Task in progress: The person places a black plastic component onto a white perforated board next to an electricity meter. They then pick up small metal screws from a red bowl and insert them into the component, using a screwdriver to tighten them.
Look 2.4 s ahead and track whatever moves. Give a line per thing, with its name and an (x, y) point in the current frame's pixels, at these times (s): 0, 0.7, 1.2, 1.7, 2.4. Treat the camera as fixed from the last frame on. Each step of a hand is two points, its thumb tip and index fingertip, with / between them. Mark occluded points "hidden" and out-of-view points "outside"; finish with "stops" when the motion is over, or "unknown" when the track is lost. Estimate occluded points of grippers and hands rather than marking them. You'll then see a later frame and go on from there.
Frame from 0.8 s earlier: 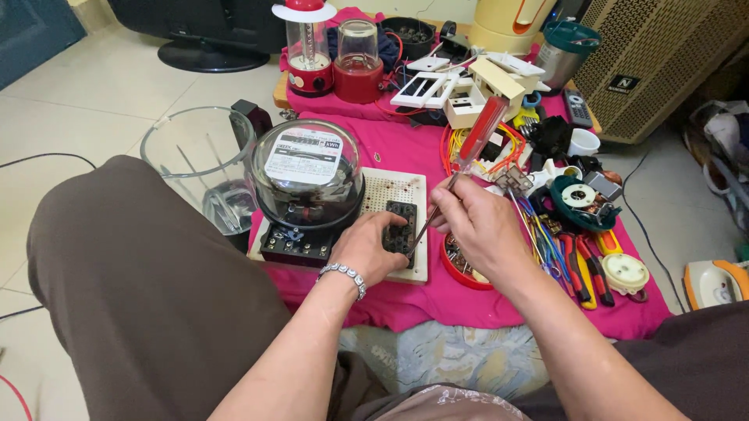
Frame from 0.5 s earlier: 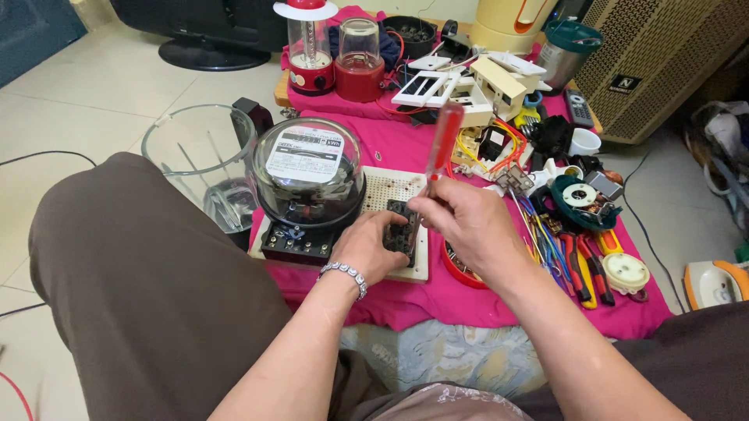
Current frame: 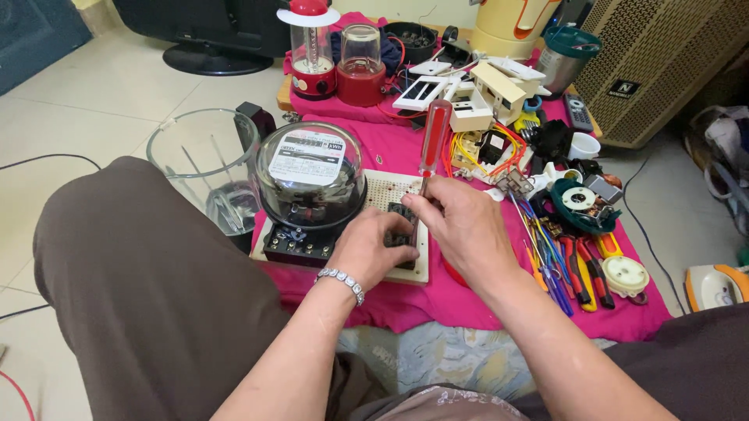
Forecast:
left hand: (414, 256)/(411, 234) (409, 251)/(408, 248) (408, 255)/(407, 247) (403, 276)/(400, 225) (397, 267)/(400, 225)
right hand: (410, 199)/(427, 213) (413, 174)/(401, 143) (402, 177)/(412, 159) (411, 170)/(425, 150) (426, 185)/(419, 157)

